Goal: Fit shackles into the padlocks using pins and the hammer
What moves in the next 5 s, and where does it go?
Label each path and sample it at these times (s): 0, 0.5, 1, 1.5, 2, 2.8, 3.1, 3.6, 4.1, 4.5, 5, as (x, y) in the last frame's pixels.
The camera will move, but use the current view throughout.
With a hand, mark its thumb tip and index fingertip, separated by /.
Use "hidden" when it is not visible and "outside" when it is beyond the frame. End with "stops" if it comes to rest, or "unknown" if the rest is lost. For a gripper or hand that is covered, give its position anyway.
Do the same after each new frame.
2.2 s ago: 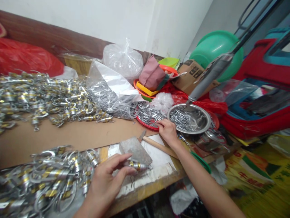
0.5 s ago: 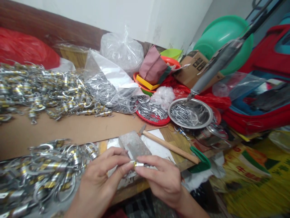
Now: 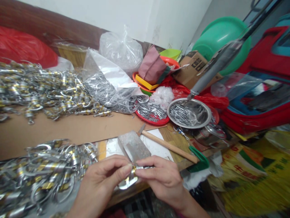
wooden-handled hammer: (166, 144) (166, 144) (166, 144) (166, 144) (166, 144) (163, 141) (157, 155) (158, 151) (163, 149) (155, 136) (155, 136)
silver and brass padlock: (134, 172) (128, 164) (127, 159) stops
small flat metal pin plate: hidden hidden hidden hidden hidden hidden hidden hidden (134, 153) (141, 146) hidden
left hand: (132, 166)/(134, 173) (129, 164)/(120, 144) (128, 159)/(122, 142) (128, 159)/(122, 144) stops
right hand: (144, 173)/(133, 175) (137, 137)/(134, 138) (130, 117)/(128, 119) (136, 145)/(133, 146) (128, 155)/(126, 158) (164, 147)/(160, 139) (173, 163)/(159, 155) (169, 161)/(158, 148) (151, 148)/(148, 137) (144, 142)/(142, 144) (136, 161)/(128, 163)

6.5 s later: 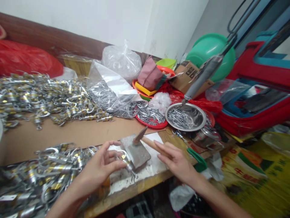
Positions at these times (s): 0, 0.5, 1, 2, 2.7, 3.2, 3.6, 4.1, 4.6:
wooden-handled hammer: (158, 147) (169, 154) stops
silver and brass padlock: hidden hidden (113, 121) (132, 155) (129, 152) (130, 154) (130, 154) (132, 155) (130, 159)
right hand: (160, 155)/(153, 142) (117, 123)/(115, 121) (118, 126)/(114, 119) (149, 119)/(149, 117) (134, 152)/(130, 156) (135, 152)/(128, 155) (130, 151)/(132, 148) (138, 163)/(131, 161) (138, 162)/(130, 163)

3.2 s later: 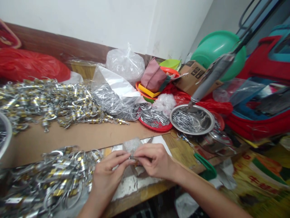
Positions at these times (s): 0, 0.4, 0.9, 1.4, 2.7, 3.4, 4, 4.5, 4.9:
wooden-handled hammer: (174, 161) (174, 161) (174, 161) (174, 161) (174, 161) (174, 161) (164, 156) (162, 170) (162, 149)
silver and brass padlock: (134, 159) (133, 159) (135, 161) (133, 164) (131, 165) stops
left hand: (130, 159)/(133, 156) (130, 160)/(133, 156) (130, 160)/(131, 161) (131, 161)/(133, 164) (132, 168)/(129, 140) (132, 168)/(130, 140) (131, 168)/(129, 142) (132, 168)/(128, 142) (132, 167)/(133, 153)
right hand: (139, 157)/(131, 161) (133, 156)/(135, 153) (141, 169)/(134, 167) (141, 169)/(133, 169) (145, 143)/(140, 145) (140, 169)/(127, 161) (166, 158)/(164, 154) (169, 176)/(151, 162) (162, 156)/(157, 142)

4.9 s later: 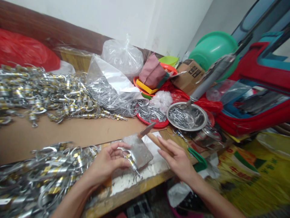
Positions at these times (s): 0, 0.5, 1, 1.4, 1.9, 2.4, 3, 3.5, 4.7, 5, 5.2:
wooden-handled hammer: (161, 144) (169, 150) stops
silver and brass padlock: (130, 161) (135, 159) (136, 156) (132, 155) (138, 158) (139, 166) (134, 163) (131, 161) stops
left hand: (133, 162)/(133, 148) (133, 159)/(134, 157) (131, 156)/(134, 149) (132, 155)/(137, 151) (136, 158)/(138, 162) (137, 163)/(137, 171) (136, 164)/(128, 148) (132, 154)/(125, 138) (131, 157)/(124, 136) stops
right hand: (161, 151)/(156, 138) (150, 118)/(150, 116) (140, 134)/(139, 133) (135, 155)/(133, 154) (147, 170)/(138, 167) (147, 173)/(139, 173) (138, 172)/(135, 167) (142, 117)/(141, 115) (132, 154)/(131, 158) (130, 153)/(129, 153) (132, 152)/(130, 155)

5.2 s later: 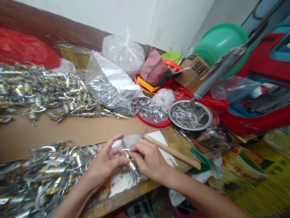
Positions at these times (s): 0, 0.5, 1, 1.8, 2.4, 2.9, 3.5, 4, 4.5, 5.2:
wooden-handled hammer: (170, 150) (170, 150) (170, 150) (170, 150) (172, 147) (168, 164) (176, 151) stops
silver and brass padlock: (130, 161) (130, 162) (131, 161) (130, 162) (131, 163) (131, 163) (135, 159) (134, 159) (137, 160) (140, 165)
left hand: (131, 158)/(124, 137) (132, 156)/(124, 136) (132, 157)/(125, 137) (132, 157)/(125, 139) (132, 157)/(125, 138) (132, 157)/(123, 136) (132, 157)/(132, 158) (130, 158)/(135, 155) (131, 159)/(135, 150) (133, 160)/(135, 160)
right hand: (132, 152)/(130, 155) (143, 152)/(146, 135) (145, 153)/(135, 156) (145, 166)/(131, 155) (175, 155)/(169, 141) (170, 168)/(154, 155) (157, 128)/(153, 127) (158, 113)/(156, 109) (144, 156)/(140, 148) (142, 174)/(144, 160)

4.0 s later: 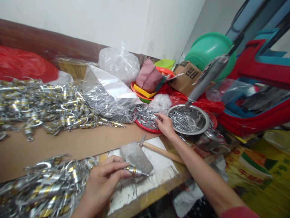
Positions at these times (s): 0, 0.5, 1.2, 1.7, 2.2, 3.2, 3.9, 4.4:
silver and brass padlock: (133, 171) (135, 171) (138, 176) (135, 172) (129, 172) (129, 172) (128, 169) (130, 173)
left hand: (129, 170)/(133, 167) (130, 171)/(133, 161) (131, 172)/(133, 173) (132, 169)/(133, 172) (133, 173)/(122, 152) (131, 174)/(124, 147) stops
right hand: (156, 120)/(153, 116) (142, 167)/(137, 160) (140, 188)/(141, 173) (146, 185)/(135, 184) (141, 159)/(138, 158) (135, 167)/(130, 172) (135, 183)/(123, 177) (158, 153)/(155, 146)

